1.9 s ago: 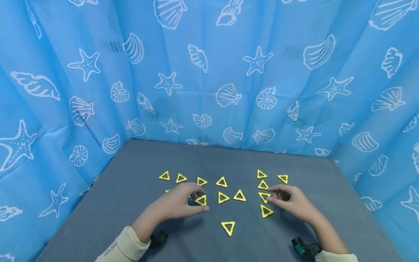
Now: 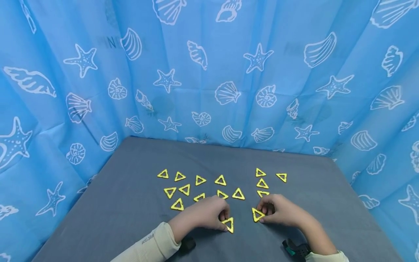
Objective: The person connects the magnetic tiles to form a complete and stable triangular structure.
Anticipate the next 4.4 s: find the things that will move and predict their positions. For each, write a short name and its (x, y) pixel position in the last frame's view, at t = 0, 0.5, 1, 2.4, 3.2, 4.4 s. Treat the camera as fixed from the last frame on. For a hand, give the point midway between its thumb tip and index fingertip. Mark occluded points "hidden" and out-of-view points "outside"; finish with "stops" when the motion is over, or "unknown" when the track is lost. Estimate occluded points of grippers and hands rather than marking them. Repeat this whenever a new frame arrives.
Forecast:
yellow and red triangular magnetic tile: (257, 215) (247, 217) (239, 219) (235, 219) (236, 218) (236, 214)
yellow and red triangular magnetic tile: (200, 197) (200, 197) (200, 197) (200, 197) (201, 199) (207, 205)
left hand: (232, 227) (232, 225) (232, 222) (231, 221) (207, 198) (210, 202)
right hand: (263, 217) (251, 220) (244, 220) (240, 218) (242, 216) (241, 213)

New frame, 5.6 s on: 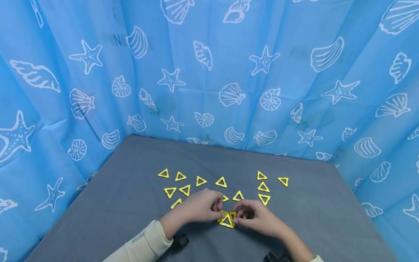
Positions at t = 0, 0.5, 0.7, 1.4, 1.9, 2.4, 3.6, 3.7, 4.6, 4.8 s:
yellow and red triangular magnetic tile: (264, 199) (264, 199) (264, 199) (264, 199) (264, 198) (264, 197) (259, 205) (257, 206) (246, 216) (244, 218)
left hand: (226, 214) (228, 219) (229, 219) (232, 218) (231, 220) (230, 220) (224, 221) stops
right hand: (237, 217) (236, 218) (236, 217) (239, 215) (252, 205) (265, 198) (263, 207) (262, 209) (250, 217) (248, 220)

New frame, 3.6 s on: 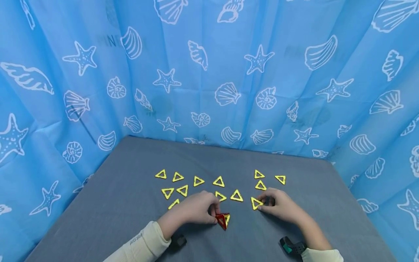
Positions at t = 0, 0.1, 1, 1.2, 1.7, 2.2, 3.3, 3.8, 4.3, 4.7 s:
yellow and red triangular magnetic tile: (256, 204) (255, 204) (244, 215) (242, 217) (234, 221) (234, 220) (231, 218) (228, 219) (228, 219) (228, 223)
right hand: (260, 206) (259, 207) (248, 216) (246, 219) (239, 222) (241, 223) (237, 219) (234, 218) (232, 218) (232, 221)

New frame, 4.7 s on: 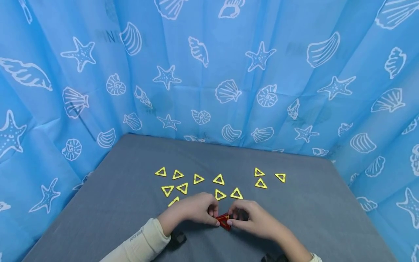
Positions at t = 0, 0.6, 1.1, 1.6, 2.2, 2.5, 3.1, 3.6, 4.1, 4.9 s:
yellow and red triangular magnetic tile: (236, 194) (236, 194) (236, 194) (236, 194) (237, 196) (237, 196) (235, 197) (233, 197) (230, 198) (228, 196)
left hand: (221, 222) (221, 222) (219, 221) (226, 208) (226, 194) (225, 196) (224, 196) (226, 198) stops
right hand: (232, 219) (232, 219) (235, 215) (240, 202) (237, 189) (241, 191) (243, 195) (241, 198) (239, 199) (235, 194)

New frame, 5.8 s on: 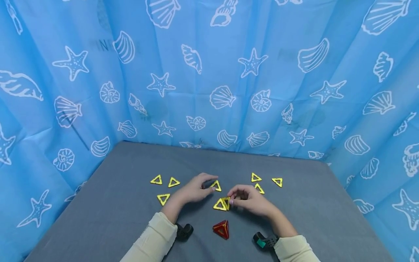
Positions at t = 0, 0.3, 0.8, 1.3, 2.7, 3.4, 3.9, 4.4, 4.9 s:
yellow and red triangular magnetic tile: (216, 186) (217, 189) (217, 193) (217, 195) (220, 199) stops
left hand: (220, 184) (222, 186) (221, 190) (221, 195) (225, 198) (226, 201) stops
right hand: (233, 198) (233, 199) (234, 198) (236, 197) (235, 197) (235, 198) (234, 199) (238, 195) (258, 186)

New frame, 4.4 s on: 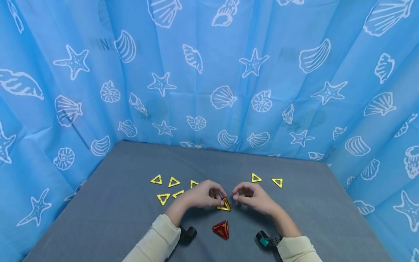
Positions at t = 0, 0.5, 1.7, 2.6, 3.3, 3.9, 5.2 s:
yellow and red triangular magnetic tile: (258, 189) (257, 189) (255, 192) (242, 199) (234, 204) (232, 204) (230, 202)
right hand: (239, 195) (259, 186) (260, 193) (246, 199) (239, 203) (239, 205) (236, 200)

